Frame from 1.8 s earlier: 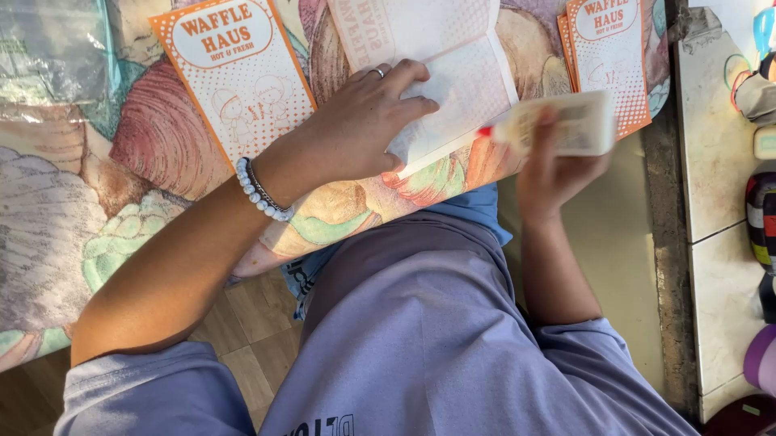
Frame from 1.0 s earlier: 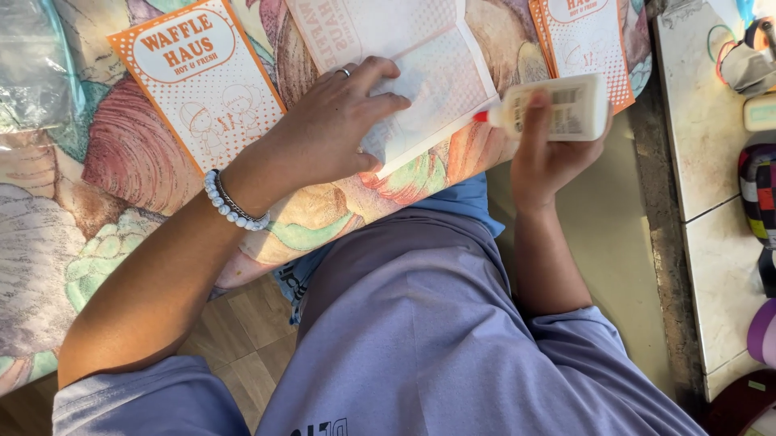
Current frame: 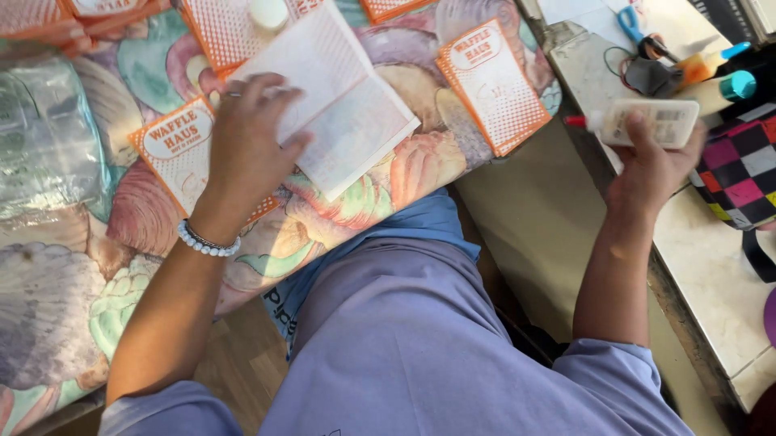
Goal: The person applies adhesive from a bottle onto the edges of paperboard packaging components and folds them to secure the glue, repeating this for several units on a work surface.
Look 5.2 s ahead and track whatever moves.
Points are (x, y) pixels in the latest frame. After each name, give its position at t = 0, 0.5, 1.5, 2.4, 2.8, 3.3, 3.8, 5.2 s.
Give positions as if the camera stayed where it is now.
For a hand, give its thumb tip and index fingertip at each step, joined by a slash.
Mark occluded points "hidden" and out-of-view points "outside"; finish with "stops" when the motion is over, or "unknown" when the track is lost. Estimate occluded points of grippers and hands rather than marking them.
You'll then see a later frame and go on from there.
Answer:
white glue bottle with red nozzle: (643, 124) (650, 146) (641, 146) stops
orange and white Waffle Haus paper sleeve: (330, 103) (327, 106) (353, 136) (361, 138) (367, 124) (359, 166) (363, 184) (355, 207)
left hand: (311, 134)/(299, 92) (298, 130)/(245, 65) (315, 141)/(298, 100) (341, 131)/(319, 99) (345, 148)/(343, 142) (311, 146)/(308, 142) (324, 160)/(322, 156) (357, 207)/(317, 158)
right hand: (634, 114)/(670, 115) (655, 130)/(684, 150) (661, 133)/(670, 145) (694, 144)/(695, 147) (425, 127)/(478, 68) (396, 141)/(451, 70) (386, 156)/(420, 93) (389, 171)/(442, 122)

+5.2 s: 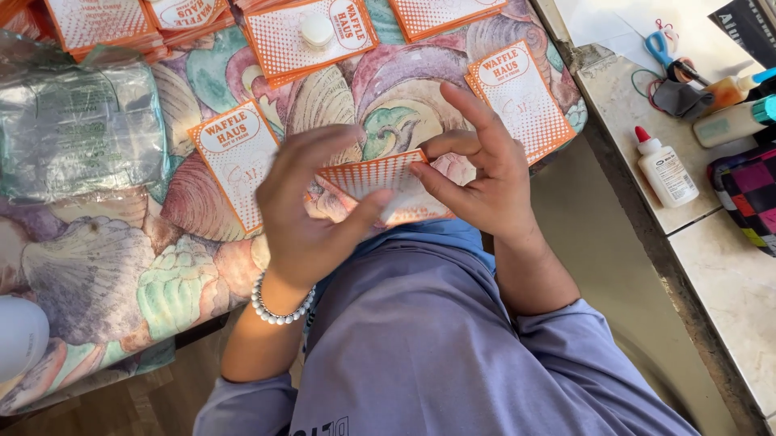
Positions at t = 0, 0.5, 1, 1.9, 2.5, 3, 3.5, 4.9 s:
orange and white Waffle Haus paper sleeve: (386, 185) (420, 166) (414, 163) (399, 174) (393, 185) (389, 180) (393, 180) (441, 184)
left hand: (387, 184)/(356, 136) (330, 143)/(327, 144) (314, 149)/(322, 150) (377, 197)/(353, 156) (385, 217)/(366, 173) (383, 222)/(366, 178) (377, 223)/(363, 182) (417, 244)/(408, 204)
right hand: (417, 161)/(472, 109) (481, 163)/(532, 101) (501, 124)/(558, 74) (420, 130)/(416, 113) (376, 167)/(373, 136) (387, 176)/(374, 154) (409, 152)/(409, 134) (459, 191)/(498, 141)

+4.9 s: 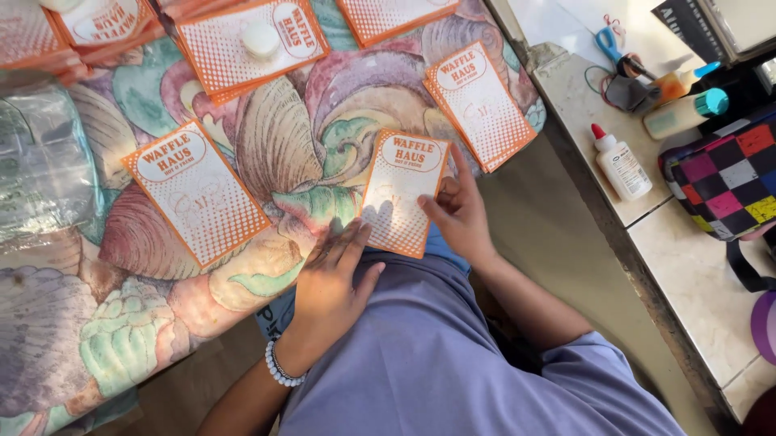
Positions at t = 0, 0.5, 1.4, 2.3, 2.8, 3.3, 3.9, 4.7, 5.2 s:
orange and white Waffle Haus paper sleeve: (404, 194) (475, 96) hidden hidden hidden hidden hidden hidden hidden
orange and white Waffle Haus paper sleeve: (196, 195) (196, 195) (196, 195) (196, 195) (196, 195) (196, 195) (196, 195) (199, 194) (271, 169)
stack of Waffle Haus paper sleeves: (480, 107) (480, 107) (465, 50) (471, 57) (476, 59) (452, 47) (445, 59) (447, 80) (447, 80)
left hand: (383, 262)/(369, 223) (465, 117)/(424, 98) (451, 73)/(433, 43) (427, 65)/(424, 76) (385, 53)/(387, 60) (400, 61)/(400, 45) (427, 106)/(392, 56) (243, 250)/(222, 238) (308, 212)/(312, 206)
right hand: (422, 200)/(457, 146) (489, 86)/(512, 79) (471, 74)/(480, 33) (484, 64)/(489, 55) (524, 71)/(522, 71) (462, 64)/(483, 15) (457, 92)/(458, 44) (386, 159)/(386, 117) (336, 199)/(334, 188)

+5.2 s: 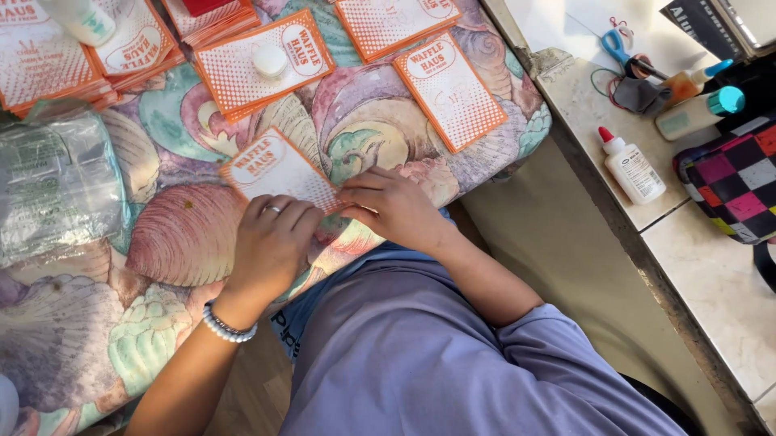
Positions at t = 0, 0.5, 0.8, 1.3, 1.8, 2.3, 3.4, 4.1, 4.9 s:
white glue bottle with red nozzle: (633, 170) (633, 170) (633, 170) (633, 170) (633, 170) (620, 150) hidden (425, 171) (400, 174)
orange and white Waffle Haus paper sleeve: (281, 182) (284, 170) (289, 173) (303, 159) (346, 138) (353, 134) (347, 136) stops
left hand: (315, 222)/(319, 216) (331, 209)/(326, 206) (340, 210)/(301, 170) (301, 193)/(298, 158) (328, 208)/(338, 175) (348, 182)/(368, 156) (330, 170)/(333, 137) (337, 196)/(346, 160) (338, 216)/(346, 166)
right hand: (341, 208)/(339, 198) (336, 202)/(337, 205) (348, 203)/(342, 202) (358, 183)/(362, 179) (396, 165)/(407, 176) (577, 173)/(593, 151) unknown

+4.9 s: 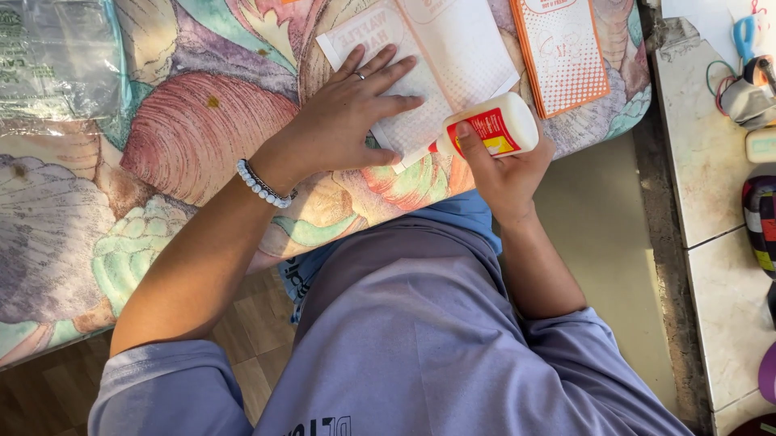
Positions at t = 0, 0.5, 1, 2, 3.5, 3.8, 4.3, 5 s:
white glue bottle with red nozzle: (491, 130) (499, 135) (507, 129) (530, 117) (662, 112) (551, 126) (444, 133) (459, 133)
orange and white Waffle Haus paper sleeve: (427, 63) (425, 65) (427, 65) (430, 61) (402, 55) (392, 51) (395, 54) (398, 58)
left hand: (395, 160)/(420, 101) (395, 161)/(421, 101) (396, 162)/(422, 101) (394, 161)/(423, 101) (407, 122)/(428, 95) (405, 123)/(419, 90) (378, 149)/(396, 98) (375, 154)/(388, 104)
right hand: (457, 128)/(475, 130) (469, 128)/(487, 139) (481, 121)/(494, 132) (511, 105)/(524, 114) (646, 111)/(645, 101) (520, 121)/(540, 116) (411, 138)/(426, 141) (431, 133)/(455, 132)

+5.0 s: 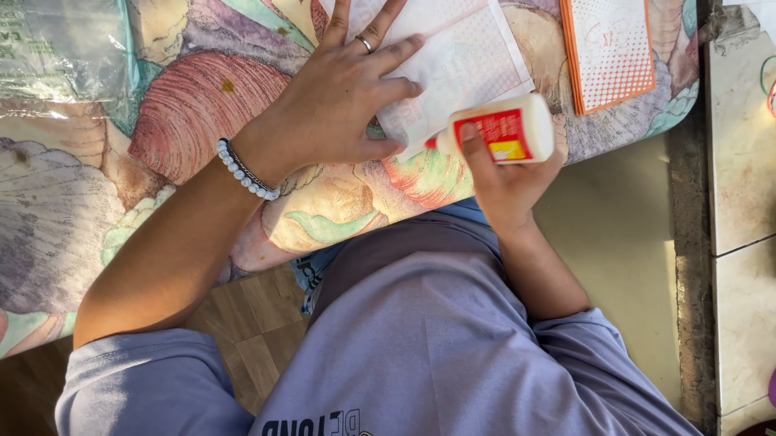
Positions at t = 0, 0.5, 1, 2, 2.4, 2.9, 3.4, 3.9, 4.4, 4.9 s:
white glue bottle with red nozzle: (497, 133) (586, 98) (598, 103) (586, 101) (604, 94) (737, 79) outside outside stops
orange and white Waffle Haus paper sleeve: (430, 42) (428, 41) (434, 40) (429, 41) (432, 42) (436, 37) (425, 37) (450, 44) (475, 86) (471, 84)
left hand: (398, 147)/(415, 93) (397, 148)/(418, 93) (400, 150)/(418, 94) (395, 147)/(421, 90) (396, 147)/(421, 87) (412, 137)/(418, 27) (368, 19)/outside (349, 41)/outside (372, 105)/(373, 4) (431, 84)/(440, 48)
right hand: (461, 127)/(487, 127) (544, 85)/(552, 97) (555, 84)/(563, 98) (555, 83)/(564, 92) (571, 75)/(580, 87) (705, 64)/(706, 59) (771, 96)/outside (772, 93)/outside outside outside

